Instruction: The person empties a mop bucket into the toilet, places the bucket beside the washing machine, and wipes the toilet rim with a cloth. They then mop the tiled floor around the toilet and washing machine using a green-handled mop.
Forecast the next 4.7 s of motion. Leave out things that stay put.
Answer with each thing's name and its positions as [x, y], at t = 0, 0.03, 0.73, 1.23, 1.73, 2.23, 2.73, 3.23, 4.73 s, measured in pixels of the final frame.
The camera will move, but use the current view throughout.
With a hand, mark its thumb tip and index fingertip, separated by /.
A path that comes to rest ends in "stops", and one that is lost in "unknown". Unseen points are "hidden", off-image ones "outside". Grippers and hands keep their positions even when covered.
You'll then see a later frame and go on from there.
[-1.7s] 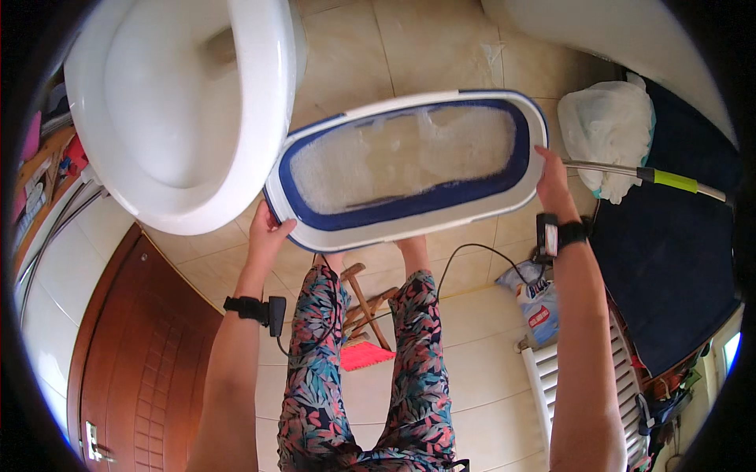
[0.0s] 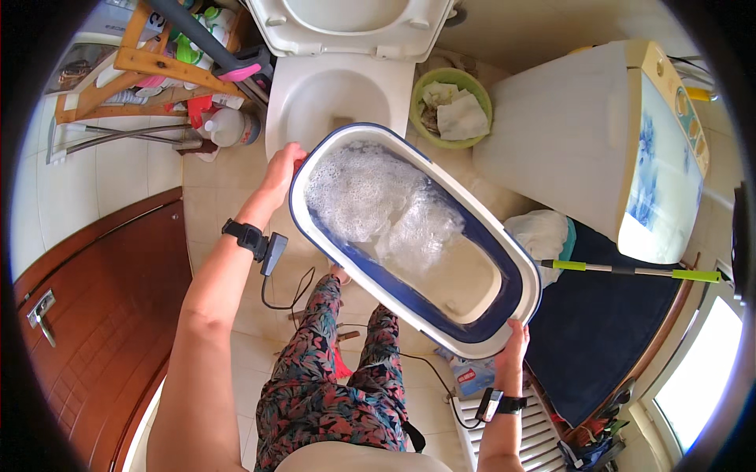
white and blue mop bucket: [413, 240] [414, 239] [410, 241] [405, 246] [419, 268] [413, 239] [321, 135] [327, 103] [318, 183]
left hand: [297, 145]/[309, 161] [295, 143]/[310, 158] [286, 133]/[302, 142] [283, 141]/[298, 151] [303, 154]/[314, 163] [301, 152]/[311, 149] [284, 130]/[292, 140] [258, 84]/[285, 92] [133, 123]/[183, 103]
right hand: [511, 321]/[515, 313] [511, 322]/[514, 314] [514, 333]/[515, 323] [519, 342]/[522, 324] [551, 350]/[544, 334] [596, 277]/[571, 257] outside outside [608, 328]/[598, 299]

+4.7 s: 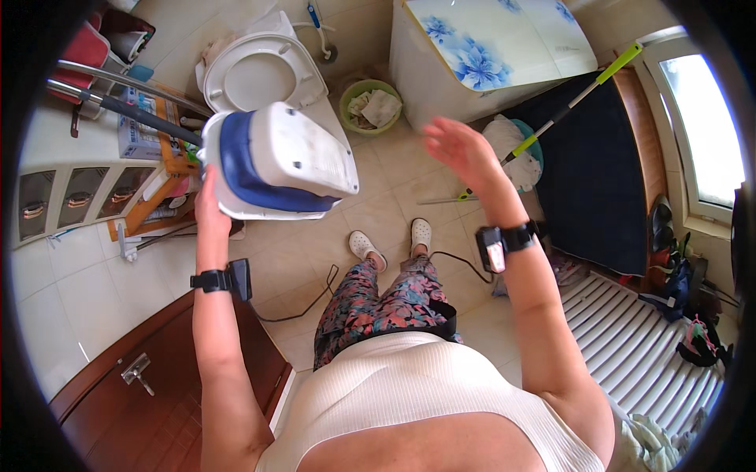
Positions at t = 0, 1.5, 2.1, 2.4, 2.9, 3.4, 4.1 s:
white and blue mop bucket: [278, 163] [353, 100] [353, 70] [357, 55] [340, 27] [353, 46] [373, 51]
left hand: [210, 169]/[221, 164] [303, 103]/[298, 101] [363, 64]/[356, 60] [387, 50]/[369, 43] [343, 12]/[345, 11] [358, 33]/[362, 33] [377, 40]/[382, 43]
right hand: [450, 127]/[436, 122] [536, 164]/[527, 161] [475, 74]/[484, 64] [467, 65]/[482, 55] [470, 69]/[486, 59] [476, 73]/[489, 62] [480, 73]/[492, 63]

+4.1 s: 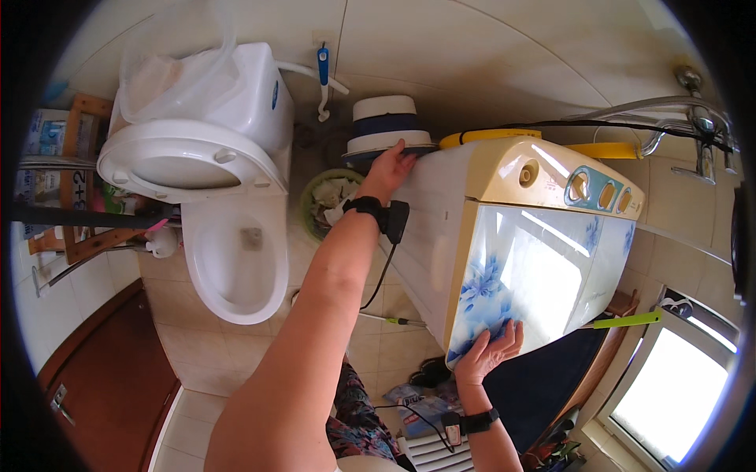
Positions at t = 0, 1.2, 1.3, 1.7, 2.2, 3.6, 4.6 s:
white and blue mop bucket: [387, 132] [363, 129] [363, 128] [361, 136] stops
waste bin with green liner: [331, 203] [331, 203] [331, 203] [331, 203] [331, 203] [331, 203] [337, 352]
left hand: [402, 139]/[405, 142] [344, 145]/[358, 130] [342, 147]/[354, 131] [368, 255]/[374, 240] outside [326, 255]/[325, 256] [313, 332]/[312, 329]
right hand: [488, 333]/[512, 322] [487, 331]/[512, 321] [487, 330]/[512, 320] [485, 329]/[511, 319] [487, 323]/[513, 314] [500, 333]/[521, 321] [482, 316]/[508, 305]

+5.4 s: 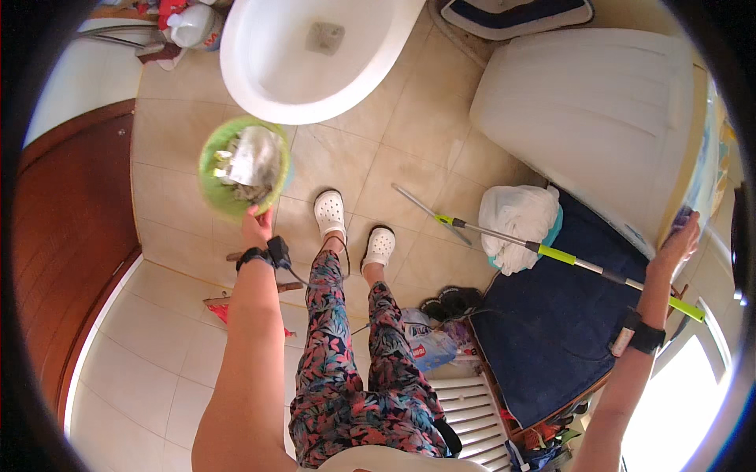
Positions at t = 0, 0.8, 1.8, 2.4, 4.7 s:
waste bin with green liner: [244, 168] [226, 172] stops
left hand: [252, 205]/[256, 205] [175, 241]/[179, 237] unknown
right hand: [695, 214]/[691, 216] [672, 207]/[677, 212] [675, 190]/[683, 196] [673, 205]/[684, 208] [681, 199]/[695, 201]

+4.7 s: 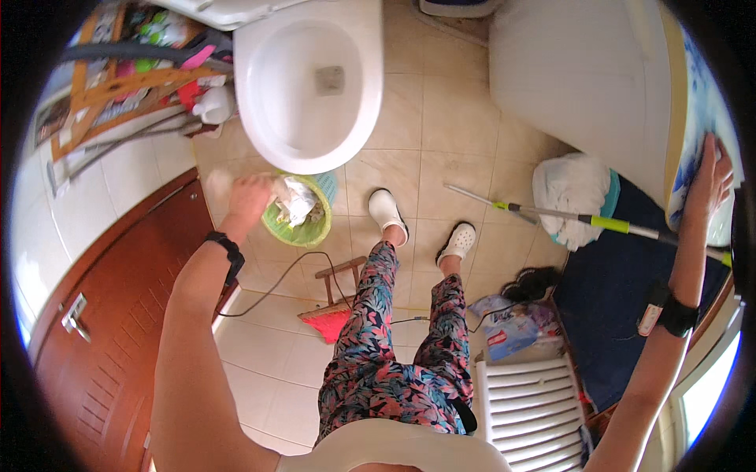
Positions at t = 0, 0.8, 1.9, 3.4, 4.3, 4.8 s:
beige cloth: [240, 185] [336, 157] [263, 32] [215, 91] hidden hidden
left hand: [271, 187]/[268, 177] [324, 149]/[318, 153] [312, 26]/[281, 17] [214, 84]/[193, 75] unknown

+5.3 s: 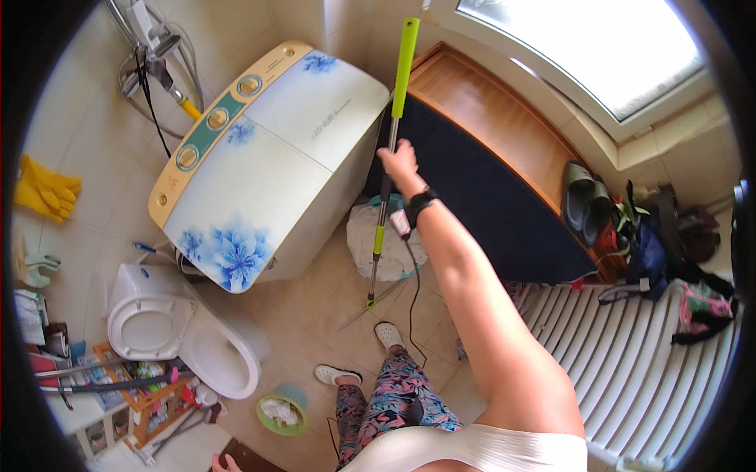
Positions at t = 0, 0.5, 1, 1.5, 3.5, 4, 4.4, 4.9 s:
green-handled mop: [387, 177] [387, 203] [275, 350] [270, 371] [183, 341] [201, 371] [224, 376] [247, 376]
left hand: [225, 455]/[213, 453] [235, 434]/[216, 422] [132, 460]/[92, 376] outside [97, 438]/[95, 440] outside outside outside
right hand: [380, 152]/[401, 141] [376, 149]/[385, 154] [259, 364]/[259, 351] [275, 349]/[270, 357] [187, 330]/[190, 335] [201, 358]/[201, 363] [215, 364]/[219, 366] [231, 357]/[233, 366]

